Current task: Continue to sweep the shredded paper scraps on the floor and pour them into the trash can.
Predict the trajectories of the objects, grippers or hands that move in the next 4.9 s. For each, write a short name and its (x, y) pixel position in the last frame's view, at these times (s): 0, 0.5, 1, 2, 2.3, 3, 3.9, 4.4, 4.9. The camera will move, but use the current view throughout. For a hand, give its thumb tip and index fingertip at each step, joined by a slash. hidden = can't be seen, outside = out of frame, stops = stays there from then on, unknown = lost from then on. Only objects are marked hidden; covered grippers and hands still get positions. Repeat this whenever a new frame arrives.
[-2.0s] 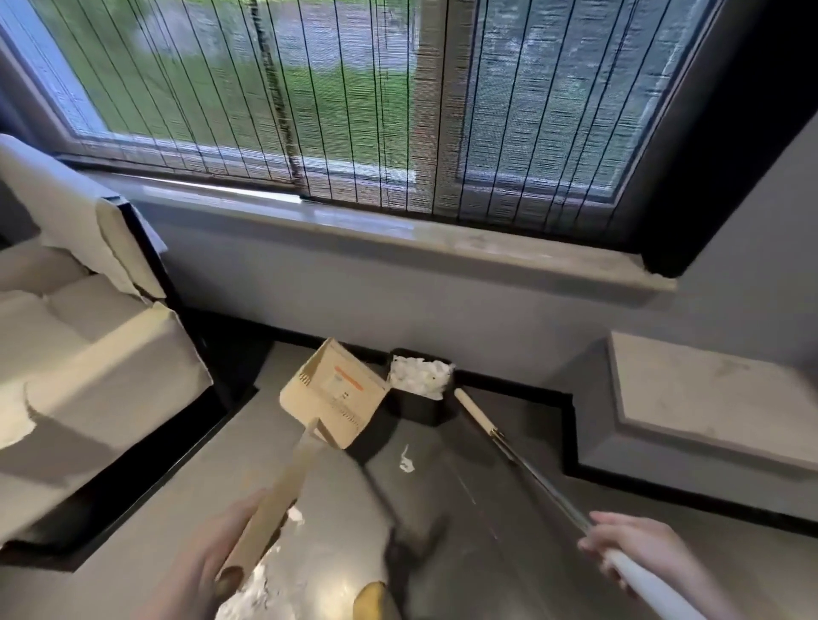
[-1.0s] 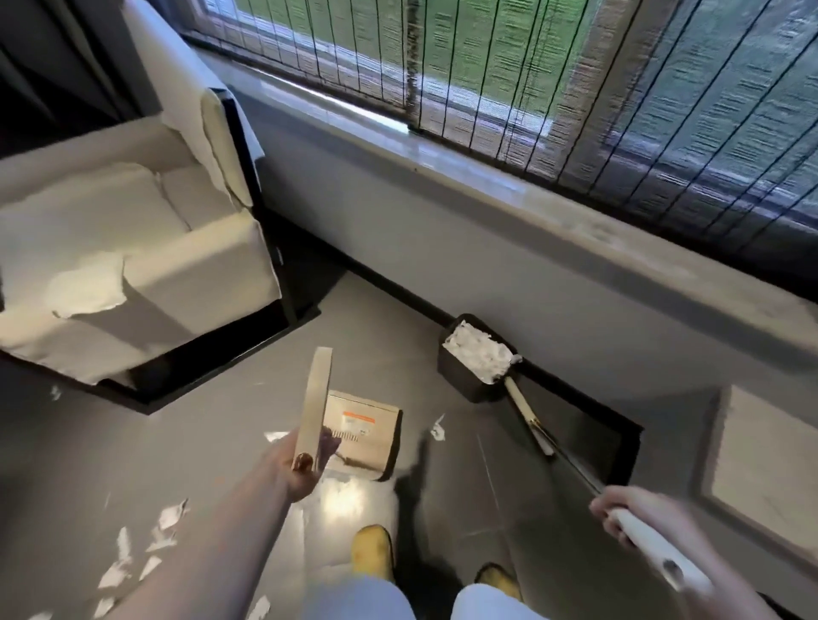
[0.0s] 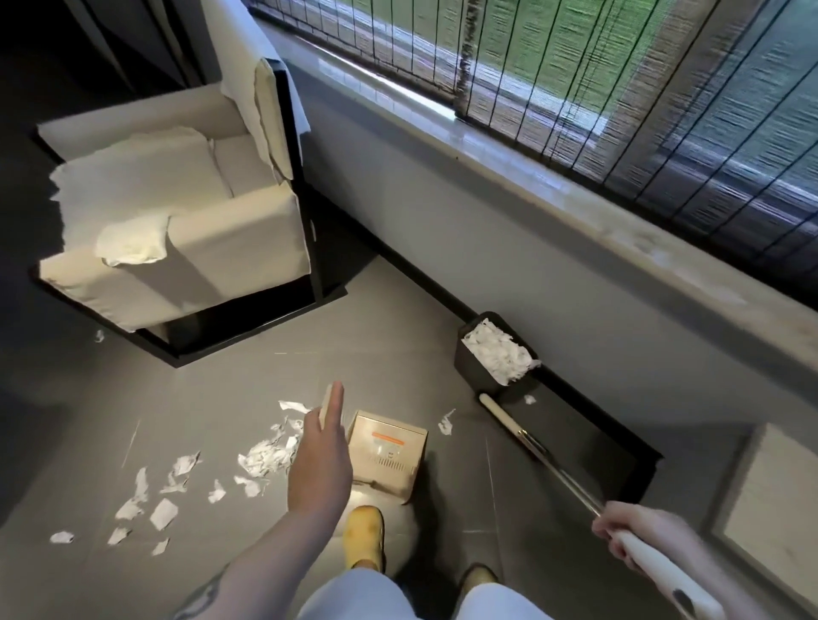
beige long-handled dustpan: (383, 460) (432, 446) (459, 478) outside outside outside (89, 619) outside outside
broom with metal pole and white grip: (556, 470) (610, 493) (636, 456) (391, 567) (369, 560) (223, 552) (232, 441) (193, 451) (162, 494)
pile of white paper scraps: (268, 456) (268, 456) (268, 456) (268, 456) (268, 456) (268, 456) (268, 456) (228, 483) (91, 610)
left hand: (335, 431)/(330, 382) (397, 424)/(397, 382) (373, 466)/(376, 418) outside/(95, 593) outside outside outside outside outside
right hand: (601, 542)/(598, 534) (653, 559)/(646, 546) (651, 499)/(650, 504) outside outside/(407, 616) (278, 616)/(273, 608) (302, 459)/(289, 451) (253, 452)/(245, 452) (233, 483)/(218, 485)

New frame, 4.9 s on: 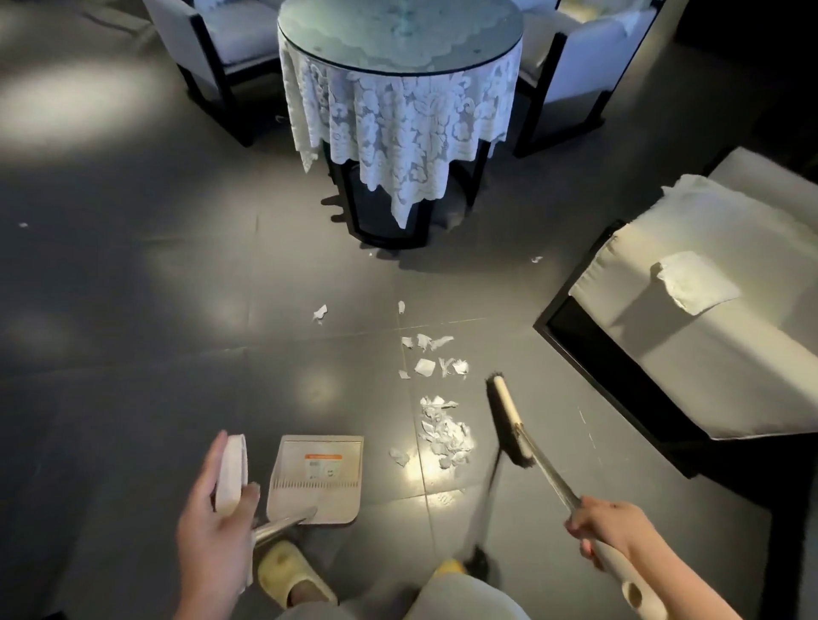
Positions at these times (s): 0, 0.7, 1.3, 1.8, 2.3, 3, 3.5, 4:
beige long-handled dustpan: (316, 483) (160, 433) outside (1, 494) (192, 411) (184, 294) (115, 254) (154, 205)
broom with metal pole and white grip: (543, 465) (347, 422) (178, 459) (257, 445) (363, 351) (322, 286) (245, 241) (276, 212)
pile of white paper scraps: (446, 436) (340, 382) (347, 376) (347, 376) (364, 363) (397, 381) stops
left hand: (264, 478)/(205, 429) (50, 455)/(6, 401) outside outside (35, 514)/outside (97, 325)/(28, 294) (69, 268)/(30, 215) (105, 201)/(63, 157)
right hand: (578, 543)/(575, 530) (363, 464)/(366, 465) (217, 501)/(237, 490) (309, 455)/(314, 447) (416, 365)/(409, 358) (365, 301)/(364, 294) (261, 249)/(267, 251) (298, 225)/(293, 223)

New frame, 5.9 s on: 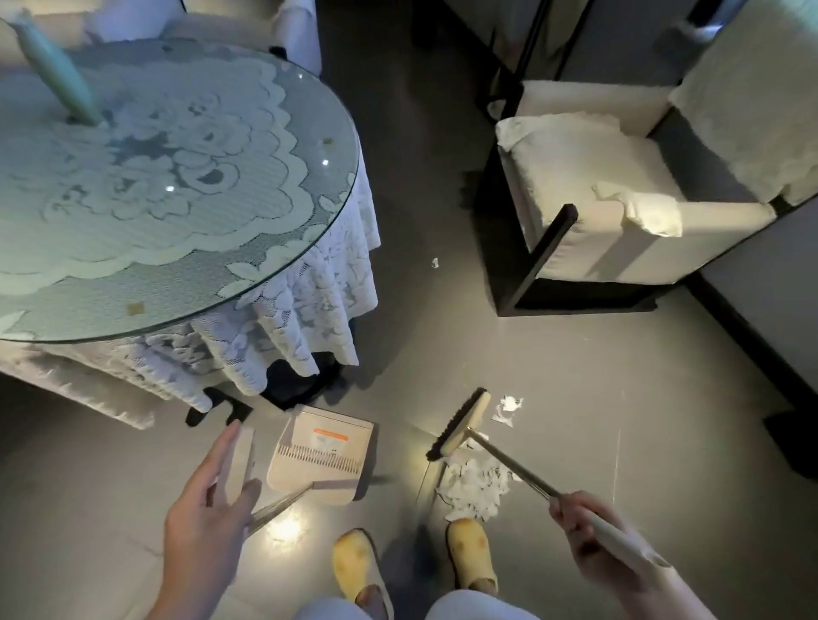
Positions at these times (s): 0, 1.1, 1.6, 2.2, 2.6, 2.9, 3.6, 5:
beige long-handled dustpan: (320, 458) (477, 316) (432, 219) (419, 187) (439, 210) (480, 262) (549, 360) (369, 486)
broom with metal pole and white grip: (511, 465) (552, 358) (511, 236) (456, 210) (502, 280) (574, 378) (680, 416) (513, 532)
left hand: (270, 476)/(238, 416) (419, 300)/(419, 243) (407, 226)/(413, 176) (397, 213)/(402, 167) (401, 223)/(408, 181) (443, 267)/(447, 217) (484, 306)/(466, 258) (317, 428)/(334, 375)
right hand: (557, 511)/(558, 513) (597, 399)/(591, 395) (523, 268)/(529, 257) (475, 227)/(475, 238) (537, 311)/(529, 319) (610, 429)/(606, 435) (694, 483)/(686, 481) outside/(523, 587)

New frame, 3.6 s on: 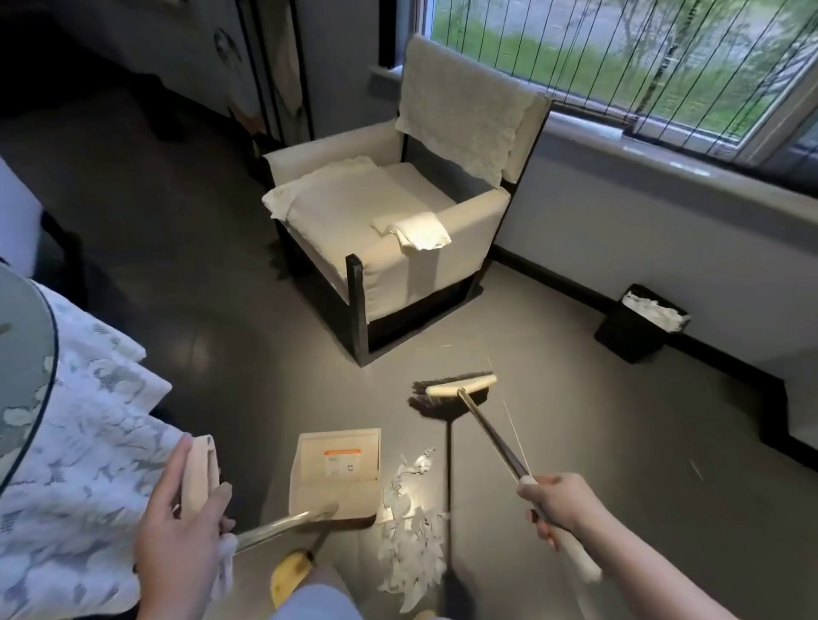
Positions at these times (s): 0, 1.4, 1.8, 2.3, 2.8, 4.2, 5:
beige long-handled dustpan: (336, 479) outside outside outside outside outside outside
broom with metal pole and white grip: (492, 436) outside outside outside hidden outside outside
pile of white paper scraps: (412, 543) outside outside outside outside outside outside
left hand: (232, 470)/(181, 431) outside outside outside outside outside/(233, 608) outside
right hand: (526, 499)/(522, 499) outside outside outside unknown

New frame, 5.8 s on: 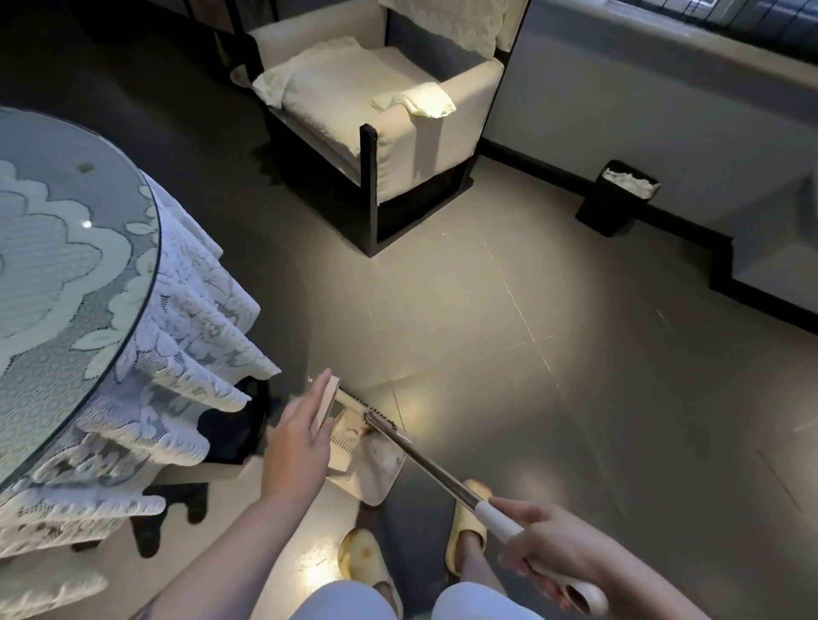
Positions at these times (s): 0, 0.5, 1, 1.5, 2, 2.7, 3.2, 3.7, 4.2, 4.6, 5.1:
beige long-handled dustpan: (362, 455) (339, 422) (276, 471) (239, 482) (250, 466) (268, 461) (303, 459) (449, 361) (634, 210) (647, 160) (640, 136)
broom with metal pole and white grip: (422, 460) (439, 412) (389, 349) (338, 389) (368, 430) (369, 441) (413, 389) (580, 347) (737, 285) (728, 214) (720, 169)
pile of white paper scraps: (376, 458) (358, 410) (292, 451) (257, 466) (269, 451) (295, 449) (317, 445) (455, 354) (622, 213) (640, 169) (636, 145)
left hand: (329, 418)/(328, 366) (301, 422)/(288, 373) (222, 467)/(196, 416) (164, 472)/(141, 422) (196, 424)/(178, 375) (233, 421)/(227, 368) (290, 418)/(285, 422) (428, 318)/(419, 341) (592, 186)/(582, 217) (618, 130)/(612, 151) (634, 104)/(622, 123)
right hand: (514, 561)/(478, 499) (566, 523)/(509, 457) (471, 396)/(448, 375) (386, 430)/(373, 417) (476, 460)/(437, 428) (437, 484)/(411, 458) (473, 452)/(453, 427) (613, 430)/(600, 411) (757, 354)/(749, 342) (756, 259)/(734, 272) (730, 204)/(727, 202)

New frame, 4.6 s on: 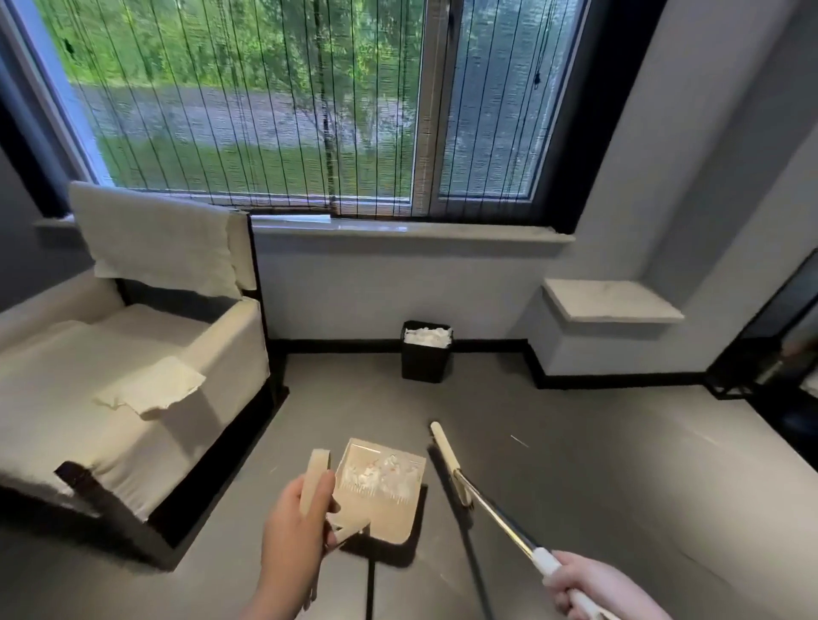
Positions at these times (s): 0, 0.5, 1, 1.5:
beige long-handled dustpan: (378, 493) (380, 398) (409, 354) (391, 339)
broom with metal pole and white grip: (493, 513) (467, 406) (473, 359) (445, 344)
pile of white paper scraps: (385, 477) (385, 387) (410, 348) (393, 337)
left hand: (328, 474)/(333, 501) (360, 367)/(358, 389) (395, 332)/(394, 347) (369, 316)/(386, 337)
right hand: (548, 604)/(539, 594) (493, 458)/(490, 447) (494, 385)/(487, 383) (461, 365)/(457, 361)

